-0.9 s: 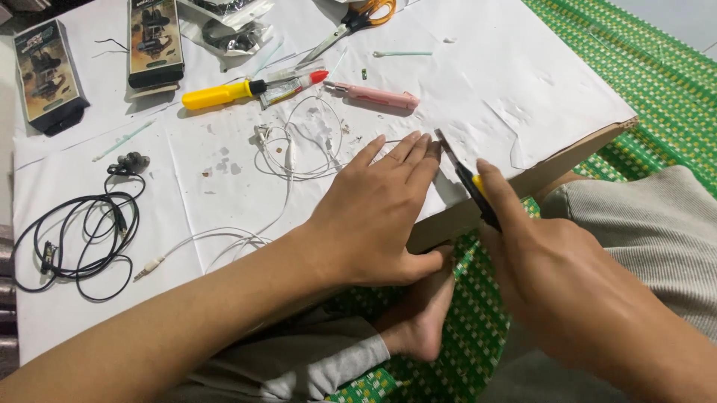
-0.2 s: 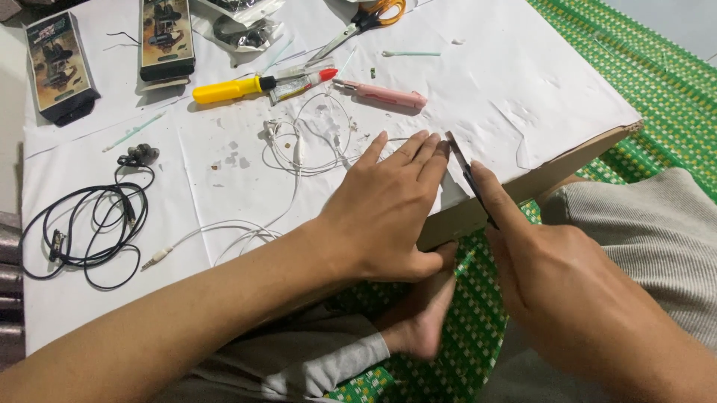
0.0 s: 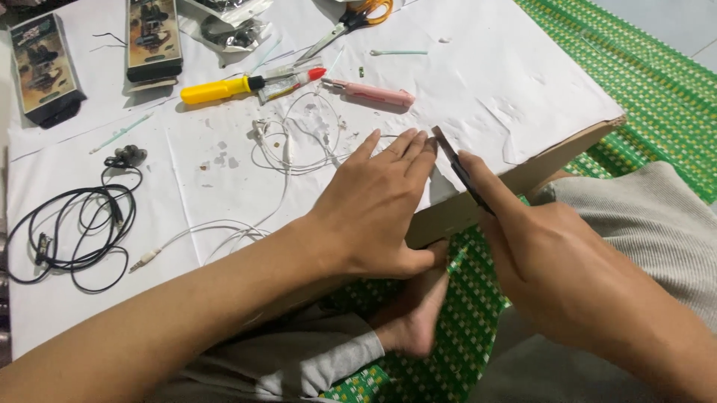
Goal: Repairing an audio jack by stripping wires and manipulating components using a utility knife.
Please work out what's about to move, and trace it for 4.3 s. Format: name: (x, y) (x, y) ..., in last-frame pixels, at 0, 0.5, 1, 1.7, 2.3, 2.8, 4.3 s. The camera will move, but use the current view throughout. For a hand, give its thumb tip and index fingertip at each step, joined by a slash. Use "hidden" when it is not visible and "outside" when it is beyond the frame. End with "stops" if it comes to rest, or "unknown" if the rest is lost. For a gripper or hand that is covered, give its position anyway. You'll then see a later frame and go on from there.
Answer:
yellow and black utility knife: (468, 182) (453, 157) (466, 184) (491, 185) (486, 187) (482, 180) (464, 140)
white wired earphones: (289, 170) (288, 169) (292, 171) (290, 168) (294, 169) (284, 168) (245, 131)
left hand: (439, 252)/(426, 144) (433, 252)/(422, 149) (435, 257)/(427, 150) (437, 249)/(425, 150) (436, 251)/(426, 152) (440, 183)/(430, 135) (366, 138)/(362, 121)
right hand: (492, 229)/(473, 157) (476, 206)/(459, 130) (484, 228)/(475, 158) (499, 241)/(472, 151) (509, 239)/(474, 146) (496, 222)/(485, 152) (481, 148)/(458, 163)

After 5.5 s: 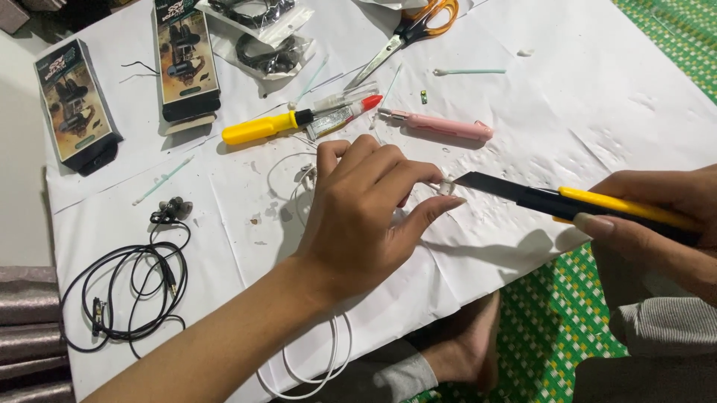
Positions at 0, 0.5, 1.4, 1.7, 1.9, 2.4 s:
yellow and black utility knife: (571, 204) (570, 208) (529, 225) (520, 231) (519, 230) (527, 225)
left hand: (458, 198)/(442, 184) (451, 195)/(439, 179) (436, 190)/(426, 188) (428, 195)/(425, 198) (431, 194)/(426, 198) (431, 207)/(421, 201)
right hand: (584, 223)/(569, 225) (584, 229)/(569, 226) (563, 253)/(554, 212) (550, 258)/(547, 217) (550, 263)/(546, 220) (545, 256)/(544, 219)

